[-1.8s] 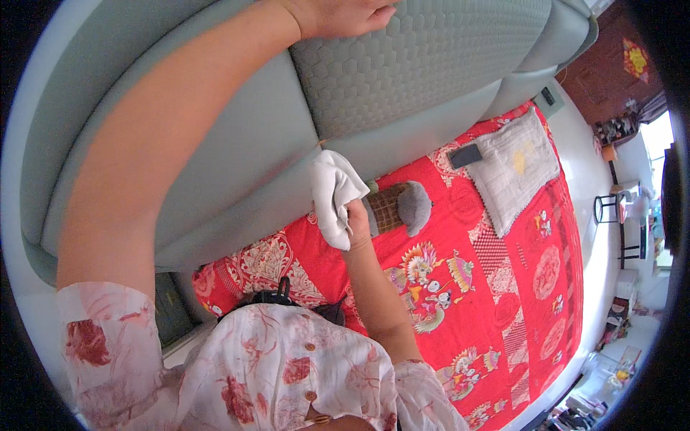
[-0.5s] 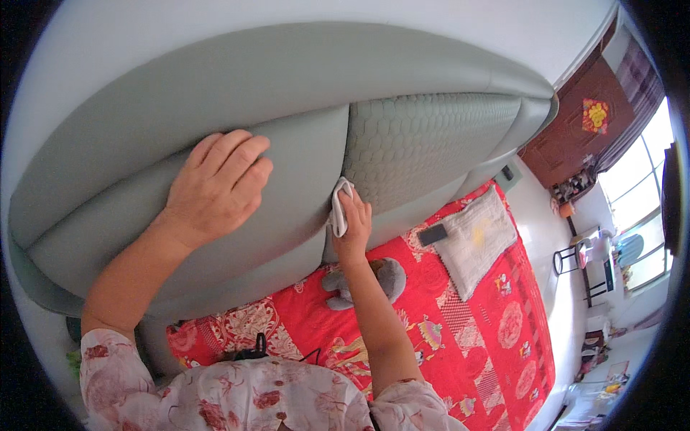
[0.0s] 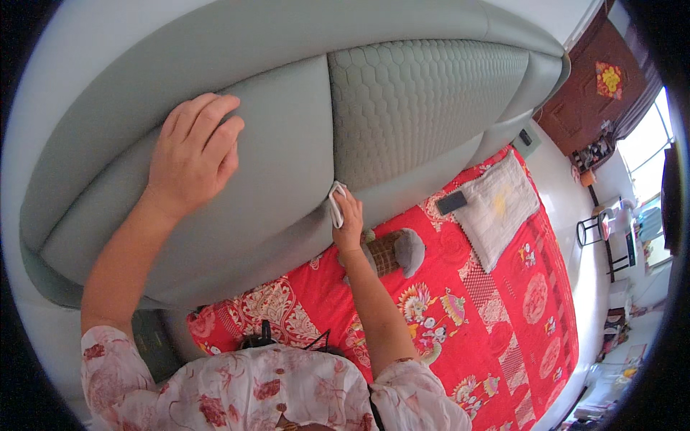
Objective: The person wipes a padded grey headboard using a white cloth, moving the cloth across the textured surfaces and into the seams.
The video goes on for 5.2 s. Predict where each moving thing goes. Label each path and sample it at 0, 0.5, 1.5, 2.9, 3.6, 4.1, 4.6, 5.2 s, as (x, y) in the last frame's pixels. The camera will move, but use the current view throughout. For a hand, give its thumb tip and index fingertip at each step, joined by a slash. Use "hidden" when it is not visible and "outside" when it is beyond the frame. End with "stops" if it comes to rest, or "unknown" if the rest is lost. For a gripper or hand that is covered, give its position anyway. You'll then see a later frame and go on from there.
white cloth: (336, 204) (367, 143) (389, 66) (466, 115) (385, 153) (401, 171) (448, 114) (441, 54)
left hand: (224, 142)/(234, 122) (222, 138)/(234, 118) (217, 146)/(227, 125) (214, 138)/(227, 118) (201, 140)/(214, 117) (202, 138)/(219, 116) (210, 140)/(221, 120) (215, 142)/(228, 122)
right hand: (335, 210)/(336, 194) (361, 167)/(374, 137) (383, 94)/(383, 66) (451, 114)/(480, 115) (366, 154)/(394, 143) (394, 170)/(409, 169) (430, 114)/(459, 106) (417, 66)/(438, 45)

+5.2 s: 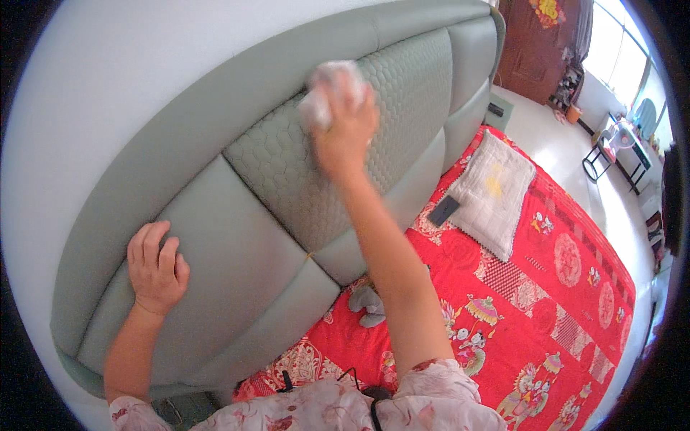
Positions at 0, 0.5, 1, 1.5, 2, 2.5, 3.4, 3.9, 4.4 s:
white cloth: (329, 92) (342, 88) (384, 67) (381, 74) (324, 155) (307, 186) (311, 182) (317, 277) (239, 338)
right hand: (313, 115)/(320, 85) (325, 109)/(344, 75) (362, 86)/(384, 61) (371, 89)/(389, 66) (321, 173)/(330, 147) (309, 200)/(311, 181) (304, 202)/(310, 178) (337, 269)/(312, 257) (247, 356)/(240, 332)

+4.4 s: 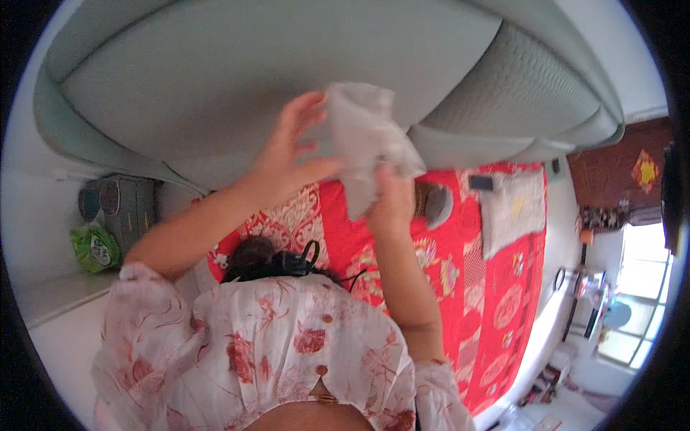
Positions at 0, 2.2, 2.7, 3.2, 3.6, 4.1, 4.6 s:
white cloth: (367, 142) hidden hidden (245, 96) (339, 103) (140, 211) (128, 210)
right hand: (371, 166)/(360, 137) (407, 194)/(421, 184) (357, 188)/(353, 185) (299, 210)/(297, 203) (339, 195)/(335, 185) (120, 178)/(99, 159) (131, 221)/(129, 190)

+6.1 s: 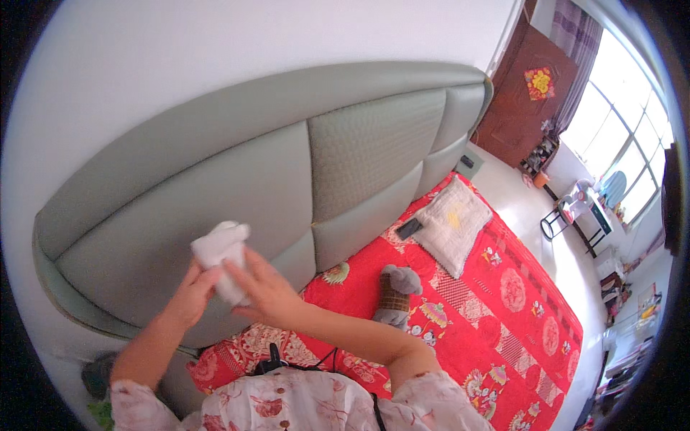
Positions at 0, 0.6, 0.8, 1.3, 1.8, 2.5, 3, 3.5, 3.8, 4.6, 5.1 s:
white cloth: (223, 256) (390, 246) (400, 224) (421, 120) (370, 61) (295, 64) (325, 61) (396, 52) (327, 59) (352, 57) (341, 58)
left hand: (216, 270)/(217, 247) (360, 138)/(368, 119) (347, 138)/(357, 120) (349, 137)/(360, 121) (354, 141)/(362, 121) (363, 136)/(367, 121) (360, 141)/(367, 125) stops
right hand: (239, 308)/(229, 257) (398, 258)/(400, 240) (407, 233)/(408, 222) (420, 130)/(430, 116) (374, 69)/(377, 59) (296, 74)/(298, 61) (325, 72)/(329, 60) (397, 60)/(402, 51) (330, 69)/(331, 58) (350, 64)/(353, 58) (351, 68)/(350, 52)

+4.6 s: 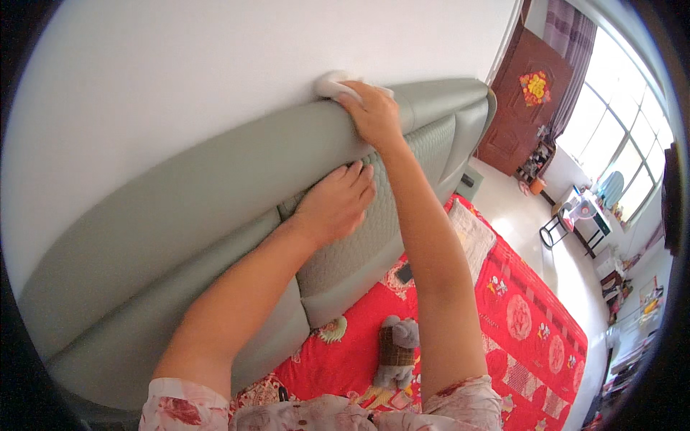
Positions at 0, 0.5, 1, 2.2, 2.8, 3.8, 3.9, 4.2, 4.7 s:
white cloth: (341, 86) (325, 91) (284, 105) (352, 94) (221, 154) (390, 114) (386, 116) (368, 138) (375, 153)
left hand: (357, 208)/(366, 183) (352, 203)/(361, 181) (348, 207)/(351, 189) (363, 210)/(371, 182) (342, 200)/(353, 178) (353, 203)/(363, 180) (353, 204)/(362, 181) (349, 209)/(360, 188) (107, 331)/(102, 322)
right hand: (338, 98)/(342, 87) (340, 108)/(339, 80) (284, 119)/(284, 108) (356, 88)/(364, 84) (229, 188)/(209, 160) (375, 132)/(388, 111) (371, 136)/(385, 115) (359, 167)/(368, 139) (370, 178)/(375, 152)

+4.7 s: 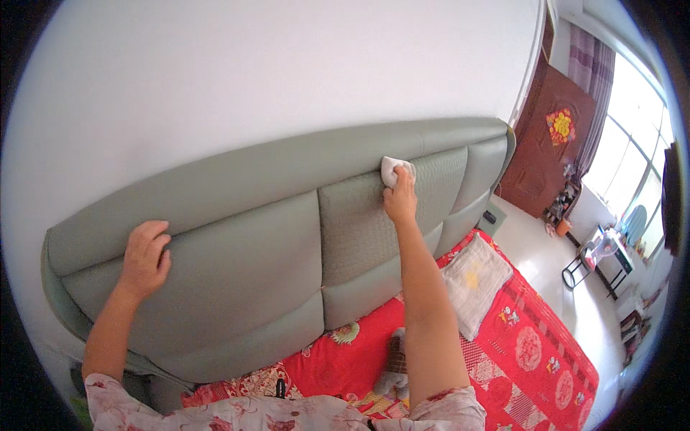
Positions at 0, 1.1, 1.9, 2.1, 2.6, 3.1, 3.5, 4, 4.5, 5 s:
white cloth: (396, 170) (306, 124) (302, 124) (292, 123) (325, 118) (379, 172) (322, 200) (347, 171) (307, 131) (187, 162)
left hand: (165, 251)/(168, 238) (96, 298)/(94, 287) (139, 267)/(141, 257) (144, 269)/(144, 257) (150, 269)/(151, 259) (147, 271)/(148, 262) (143, 267)/(143, 260) (143, 268)/(144, 262) (149, 273)/(149, 265) (150, 269)/(149, 261)
right hand: (391, 189)/(396, 169) (301, 130)/(321, 124) (297, 133)/(311, 128) (299, 132)/(312, 128) (330, 119)/(337, 119) (365, 195)/(380, 177) (318, 229)/(328, 203) (330, 187)/(345, 163) (299, 131)/(315, 129) (184, 162)/(196, 156)

